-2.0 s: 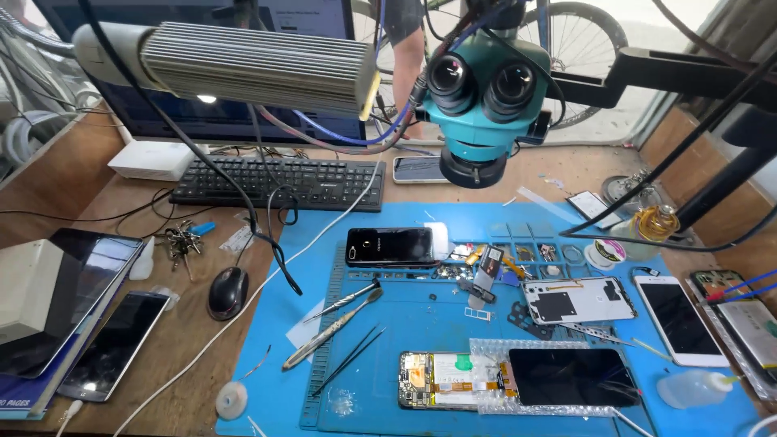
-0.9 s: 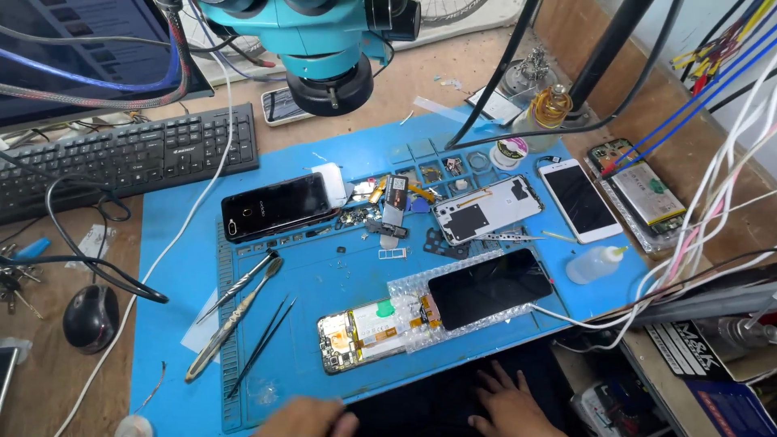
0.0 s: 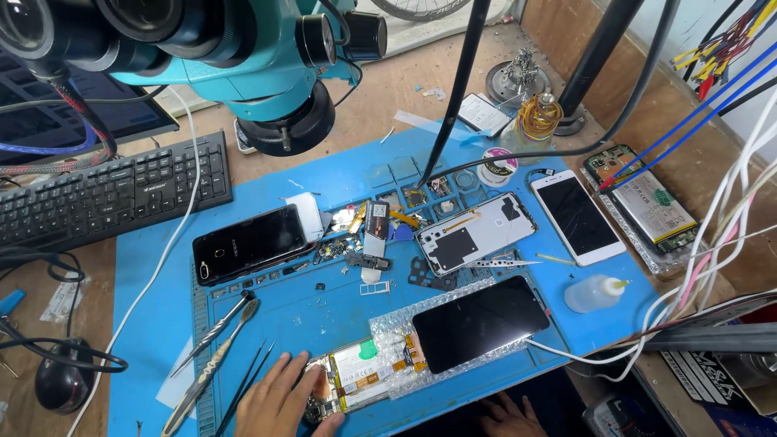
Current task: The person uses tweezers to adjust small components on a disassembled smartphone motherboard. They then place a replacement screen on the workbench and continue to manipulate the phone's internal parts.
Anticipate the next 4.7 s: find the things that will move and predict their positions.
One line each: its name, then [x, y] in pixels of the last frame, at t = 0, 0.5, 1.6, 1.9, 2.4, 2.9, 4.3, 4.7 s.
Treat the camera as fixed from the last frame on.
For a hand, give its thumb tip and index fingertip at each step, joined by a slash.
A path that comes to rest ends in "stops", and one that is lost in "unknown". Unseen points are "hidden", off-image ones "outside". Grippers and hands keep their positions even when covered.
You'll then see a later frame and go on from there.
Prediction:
opened smartphone with exposed battery and motherboard: [356, 374] [355, 373] [329, 397] [327, 398] [340, 385] [341, 384] [347, 377] [349, 374]
left hand: [341, 413]/[318, 361] [341, 414]/[318, 356] [299, 436]/[307, 419] outside/[313, 427] outside/[320, 421] outside/[318, 422] [324, 433]/[332, 412] [327, 429]/[333, 409]
right hand: outside/[473, 423] outside/[473, 421] outside/[361, 429] outside/[368, 418] outside/[365, 418] outside/[367, 415] stops

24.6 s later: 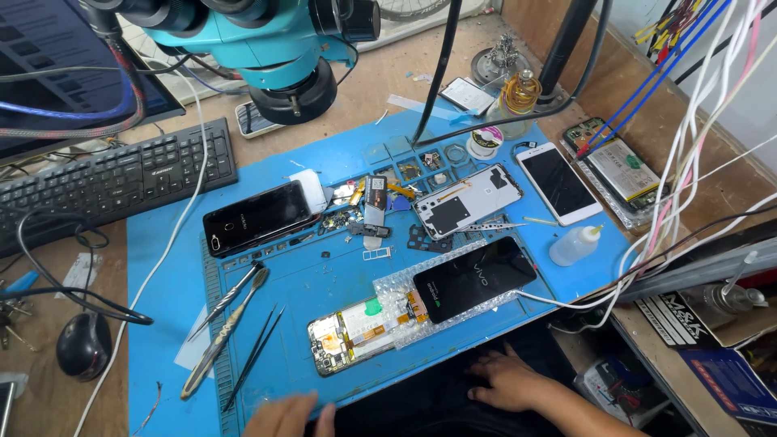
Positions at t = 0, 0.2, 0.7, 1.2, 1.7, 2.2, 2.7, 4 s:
left hand: [339, 400]/[319, 374] [347, 367]/[318, 328] [349, 366]/[322, 327] [350, 366]/[326, 330] stops

